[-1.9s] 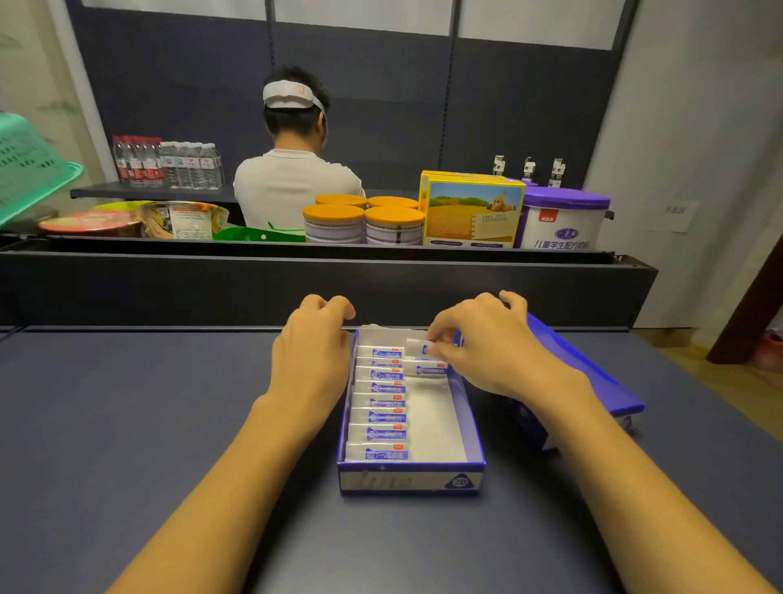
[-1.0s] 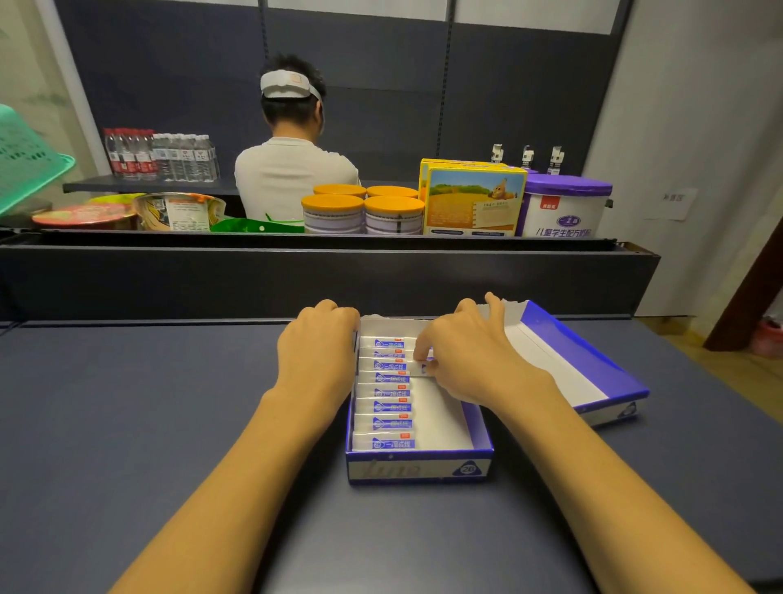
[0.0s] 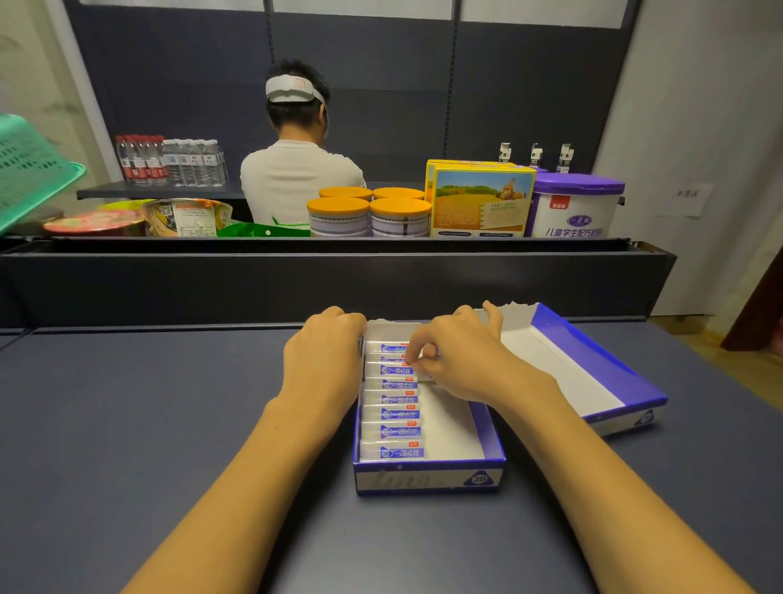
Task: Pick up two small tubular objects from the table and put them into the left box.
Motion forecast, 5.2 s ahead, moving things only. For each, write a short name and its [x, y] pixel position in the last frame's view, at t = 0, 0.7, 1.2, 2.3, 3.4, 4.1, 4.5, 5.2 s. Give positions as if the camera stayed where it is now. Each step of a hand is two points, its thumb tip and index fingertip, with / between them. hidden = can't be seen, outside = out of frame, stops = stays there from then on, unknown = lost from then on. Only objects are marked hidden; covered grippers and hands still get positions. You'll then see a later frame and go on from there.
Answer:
left hand: [378, 332]/[366, 322] [375, 330]/[361, 320] [261, 360]/[260, 350] outside outside outside outside outside
right hand: [406, 354]/[403, 349] [411, 338]/[405, 330] [305, 333]/[302, 313] outside outside outside outside outside

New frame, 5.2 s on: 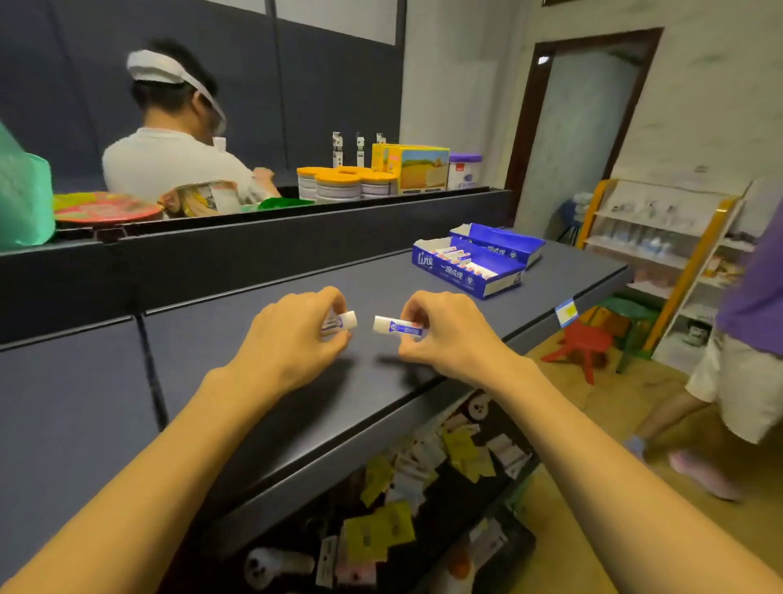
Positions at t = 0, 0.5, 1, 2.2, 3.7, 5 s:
white glue stick with blue label: [399, 326] [462, 274] [509, 243] [477, 249] [467, 261] [495, 246]
white glue stick with blue label: [339, 322] [433, 267] [480, 240] [455, 243] [454, 244] [479, 220]
left hand: [352, 326]/[343, 311] [439, 275]/[428, 262] [481, 247]/[465, 235] [454, 248]/[443, 240] [453, 248]/[441, 239] [480, 222]/[469, 216]
right hand: [397, 342]/[406, 325] [465, 280]/[457, 272] [509, 250]/[500, 242] [473, 246]/[462, 239] [462, 257]/[451, 254] [470, 231]/[465, 230]

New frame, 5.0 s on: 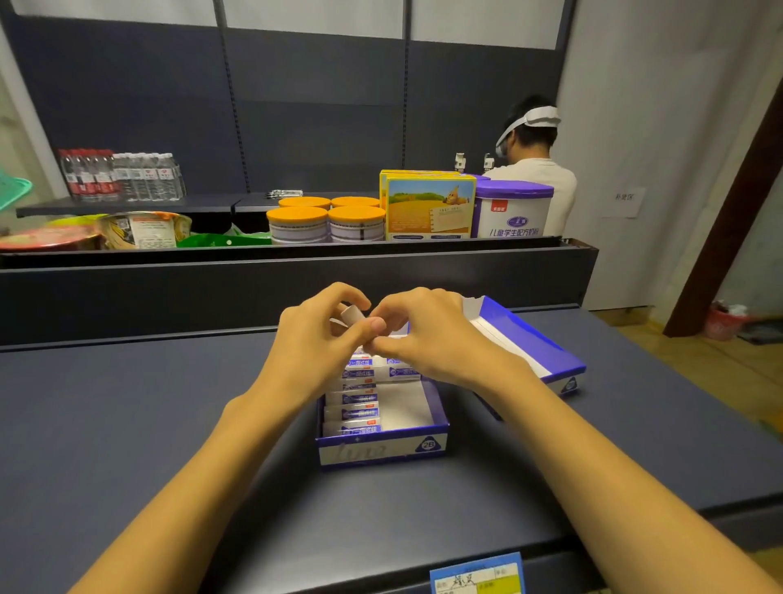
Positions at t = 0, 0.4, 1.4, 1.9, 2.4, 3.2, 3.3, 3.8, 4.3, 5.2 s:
white glue stick with blue label: [356, 318] [399, 336] [394, 385] [394, 384] [401, 386] [401, 386] [401, 386] hidden hidden hidden
left hand: [382, 317]/[372, 302] [338, 326]/[332, 302] [335, 331]/[327, 324] [335, 332]/[327, 323] [333, 332]/[321, 325] [109, 412]/[119, 394] outside/[15, 431] outside outside outside
right hand: [354, 333]/[363, 325] [401, 331]/[394, 320] [395, 380]/[393, 357] [395, 378]/[392, 354] [402, 356]/[395, 338] [162, 368]/[167, 356] [52, 396]/[73, 379] outside outside outside

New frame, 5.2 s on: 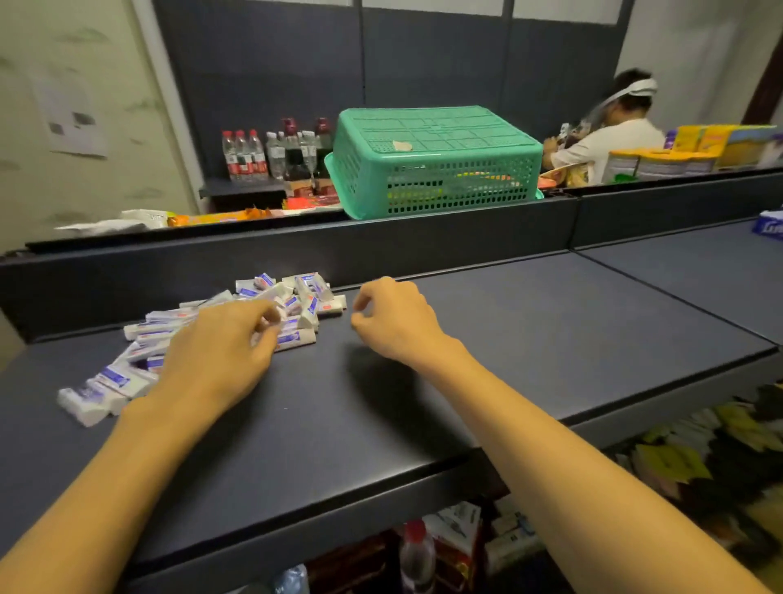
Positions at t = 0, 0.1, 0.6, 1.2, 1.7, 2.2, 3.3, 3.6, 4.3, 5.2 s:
white glue stick with blue label: hidden hidden hidden [320, 315] [377, 303] [543, 311] outside outside outside outside
white glue stick with blue label: hidden hidden hidden [267, 328] [312, 325] [461, 324] outside outside outside outside
left hand: [276, 325]/[281, 320] [259, 324]/[262, 322] [253, 317]/[258, 300] [283, 325]/[275, 311] [329, 326]/[317, 309] [475, 333]/[469, 311] outside outside outside outside
right hand: [360, 314]/[354, 307] [346, 308]/[339, 298] [314, 311]/[292, 295] [308, 320]/[309, 299] [375, 319]/[373, 297] [529, 324]/[530, 302] outside outside outside outside

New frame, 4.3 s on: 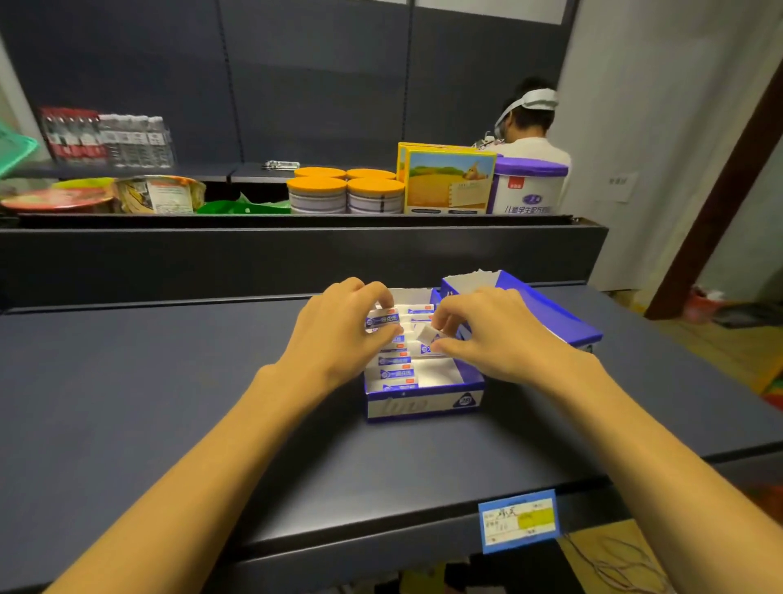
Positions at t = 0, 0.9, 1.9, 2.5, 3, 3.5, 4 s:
white glue stick with blue label: [432, 336] [426, 357] [427, 362] [437, 359] stops
white glue stick with blue label: [382, 320] [381, 327] [383, 329] [383, 312] [434, 338] [449, 352] [447, 365]
left hand: [402, 323]/[393, 302] [400, 331]/[389, 309] [405, 331]/[394, 309] [397, 318]/[399, 292] [441, 350]/[438, 327] [448, 363]/[443, 338] [445, 369]/[448, 347]
right hand: [424, 344]/[429, 328] [421, 352]/[416, 334] [429, 358]/[424, 336] [431, 312]/[433, 307] [458, 316]/[459, 313] [456, 319]/[459, 321] [450, 320]/[453, 321]

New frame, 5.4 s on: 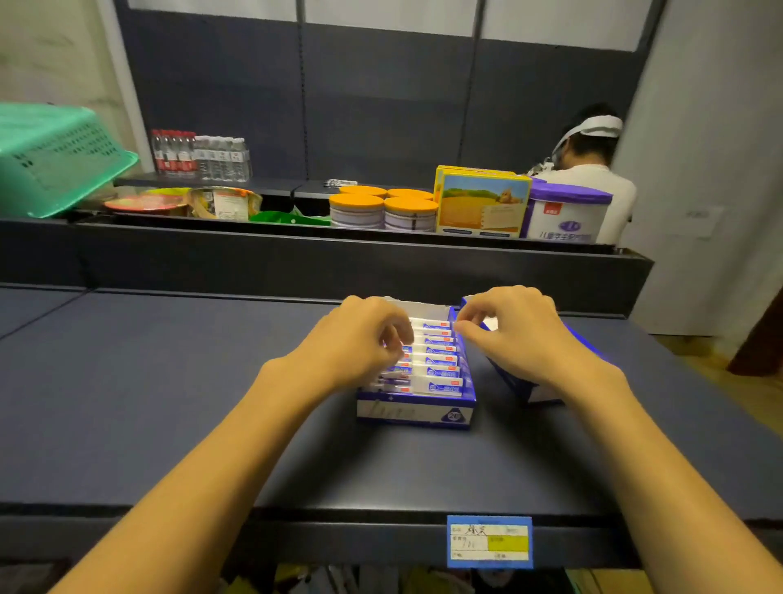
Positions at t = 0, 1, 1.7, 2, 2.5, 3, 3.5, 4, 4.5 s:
left hand: [402, 347]/[412, 339] outside outside outside outside outside outside outside outside
right hand: [452, 321]/[455, 321] outside outside outside outside outside outside outside outside

